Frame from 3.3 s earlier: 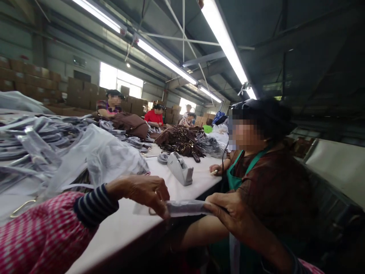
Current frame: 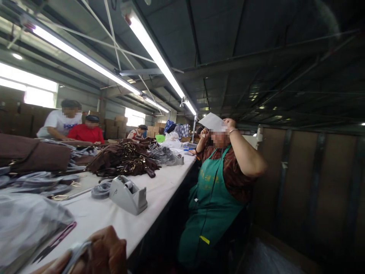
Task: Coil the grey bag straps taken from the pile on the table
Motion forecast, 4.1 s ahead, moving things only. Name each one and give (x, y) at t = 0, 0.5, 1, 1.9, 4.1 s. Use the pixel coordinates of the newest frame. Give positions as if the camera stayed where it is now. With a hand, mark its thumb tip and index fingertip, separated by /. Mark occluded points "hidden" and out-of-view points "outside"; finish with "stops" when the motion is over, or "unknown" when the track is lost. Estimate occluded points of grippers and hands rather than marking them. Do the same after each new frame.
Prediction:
grey bag strap with metal clasps: (79, 254) (87, 245) (94, 237) outside outside

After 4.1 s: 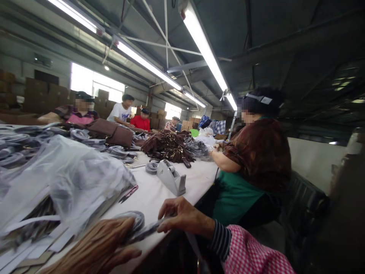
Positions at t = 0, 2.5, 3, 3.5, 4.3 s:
grey bag strap with metal clasps: (135, 224) (134, 229) (129, 238) (120, 237) (118, 227)
right hand: (157, 230)/(161, 220) (140, 227)/(127, 225) (139, 227)/(139, 229) (134, 235)/(121, 229) (132, 228)/(126, 225)

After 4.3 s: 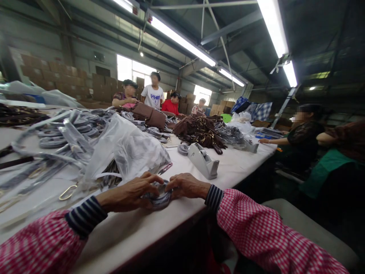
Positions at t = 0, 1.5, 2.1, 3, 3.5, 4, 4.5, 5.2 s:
grey bag strap with metal clasps: (159, 195) (162, 180) (120, 140) (120, 141) (127, 143) (135, 153) (142, 162) (150, 172)
cardboard paper strip: hidden hidden hidden hidden hidden (122, 181) (165, 180) (167, 199)
left hand: (156, 204)/(163, 201) (163, 185)/(154, 193) (130, 135)/(122, 144) (129, 136)/(124, 144) (132, 140)/(130, 142) unknown
right hand: (169, 198)/(165, 194) (213, 171)/(211, 172) (165, 183)/(163, 185) (86, 209)/(97, 213) unknown

